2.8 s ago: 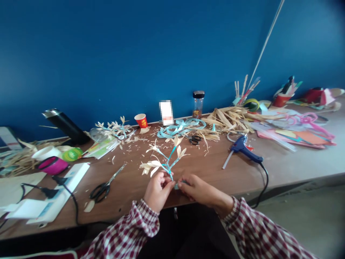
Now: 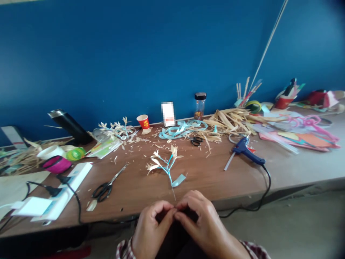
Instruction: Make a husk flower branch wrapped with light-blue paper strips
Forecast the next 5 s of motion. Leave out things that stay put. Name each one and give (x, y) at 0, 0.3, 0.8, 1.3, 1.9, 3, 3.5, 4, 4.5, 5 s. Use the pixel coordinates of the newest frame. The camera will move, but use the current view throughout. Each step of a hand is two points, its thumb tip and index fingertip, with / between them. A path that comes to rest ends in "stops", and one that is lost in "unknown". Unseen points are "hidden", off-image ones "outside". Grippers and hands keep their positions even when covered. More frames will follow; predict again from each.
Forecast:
blue hot glue gun: (244, 149) (244, 149) (244, 149) (244, 147) (256, 141) (188, 182) (189, 181) (187, 179) (192, 178) (192, 178)
left hand: (175, 207)/(174, 214) (175, 217)/(175, 223) (172, 206)/(174, 195) stops
right hand: (180, 213)/(179, 212) (185, 219)/(180, 224) (205, 170)/(198, 164) (248, 155)/(252, 151) (254, 148)/(253, 145) (194, 189)/(199, 199) (196, 188)/(202, 197) (195, 185)/(201, 194) (198, 185)/(203, 194) (200, 178)/(207, 197)

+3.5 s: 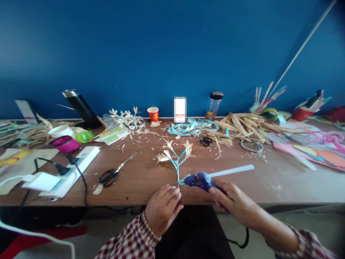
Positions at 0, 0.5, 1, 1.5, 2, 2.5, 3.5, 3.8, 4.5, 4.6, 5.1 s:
right hand: (208, 189)/(212, 199) (207, 186)/(211, 195) (210, 186)/(213, 197) (213, 180)/(218, 200) (208, 185)/(212, 197) (208, 182)/(213, 195) (206, 183)/(211, 197) (206, 182)/(212, 196) (208, 179)/(215, 193) stops

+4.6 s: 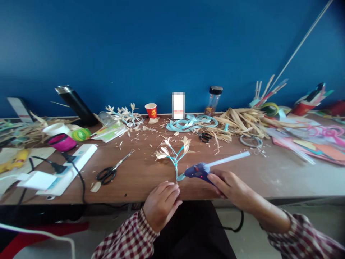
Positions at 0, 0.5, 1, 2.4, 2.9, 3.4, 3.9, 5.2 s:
blue hot glue gun: (201, 172) (200, 174) (202, 175) (199, 172) (201, 175) (202, 176) (234, 160) (258, 151)
left hand: (178, 198)/(181, 191) (178, 199)/(180, 191) (179, 199)/(180, 190) (178, 199)/(181, 191) (178, 199)/(180, 191) (178, 199)/(180, 191) (177, 198)/(180, 190) (173, 179)/(174, 178)
right hand: (207, 174)/(214, 188) (208, 176)/(215, 190) (208, 179)/(213, 191) (206, 175)/(210, 188) (209, 178)/(212, 192) (210, 178)/(213, 191) (242, 170)/(240, 163) (184, 170)/(183, 168)

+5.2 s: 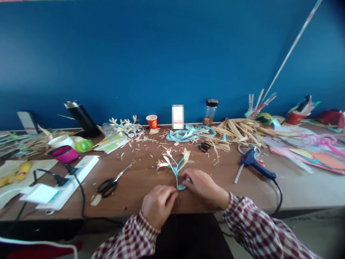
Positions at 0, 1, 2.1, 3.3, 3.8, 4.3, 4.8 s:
husk flower branch with light-blue paper wrap: (176, 168) (172, 166) (168, 170) (174, 168) (174, 168) (177, 170) (182, 169)
left hand: (174, 191)/(175, 190) (178, 176)/(173, 171) (177, 183)/(174, 183) (185, 182)/(181, 183) (186, 183)/(179, 186) (190, 184)/(182, 183) (193, 191)/(187, 184)
right hand: (185, 181)/(184, 179) (186, 176)/(186, 177) (188, 186)/(187, 190) (193, 193)/(193, 198) (193, 195)/(193, 200) (194, 195)/(194, 199) (199, 194)/(198, 197)

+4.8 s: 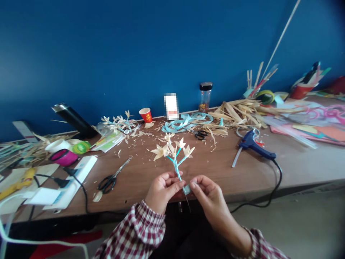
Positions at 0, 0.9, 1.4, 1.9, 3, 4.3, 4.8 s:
husk flower branch with light-blue paper wrap: (175, 160) (172, 161) (169, 163) (169, 164) (166, 137) (170, 128) (170, 127)
left hand: (185, 180)/(181, 174) (182, 182)/(178, 174) (180, 182)/(177, 176) (181, 183)/(176, 178) (175, 148)/(168, 144) (173, 140)/(173, 143) (172, 138)/(173, 143)
right hand: (192, 183)/(192, 186) (189, 188)/(188, 184) (184, 192)/(189, 180) (181, 193)/(189, 180) (169, 144)/(168, 143) (170, 133)/(172, 134) (170, 133)/(172, 134)

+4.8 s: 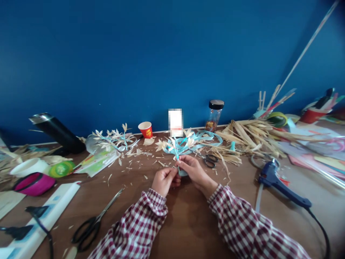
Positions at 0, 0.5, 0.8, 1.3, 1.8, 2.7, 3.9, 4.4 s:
husk flower branch with light-blue paper wrap: (177, 153) (170, 161) (173, 172) (173, 182) (172, 183) (170, 179) (172, 151) (171, 149)
left hand: (180, 168)/(179, 173) (179, 175)/(177, 172) (182, 189)/(180, 186) (180, 202)/(178, 196) (180, 202)/(178, 192) (183, 202)/(177, 189) (180, 161)/(177, 157) (175, 156)/(174, 154)
right hand: (177, 162)/(178, 162) (179, 175)/(176, 169) (184, 197)/(181, 190) (187, 212)/(181, 207) (185, 212)/(181, 211) (184, 207)/(180, 205) (181, 167)/(180, 170) (177, 160)/(175, 161)

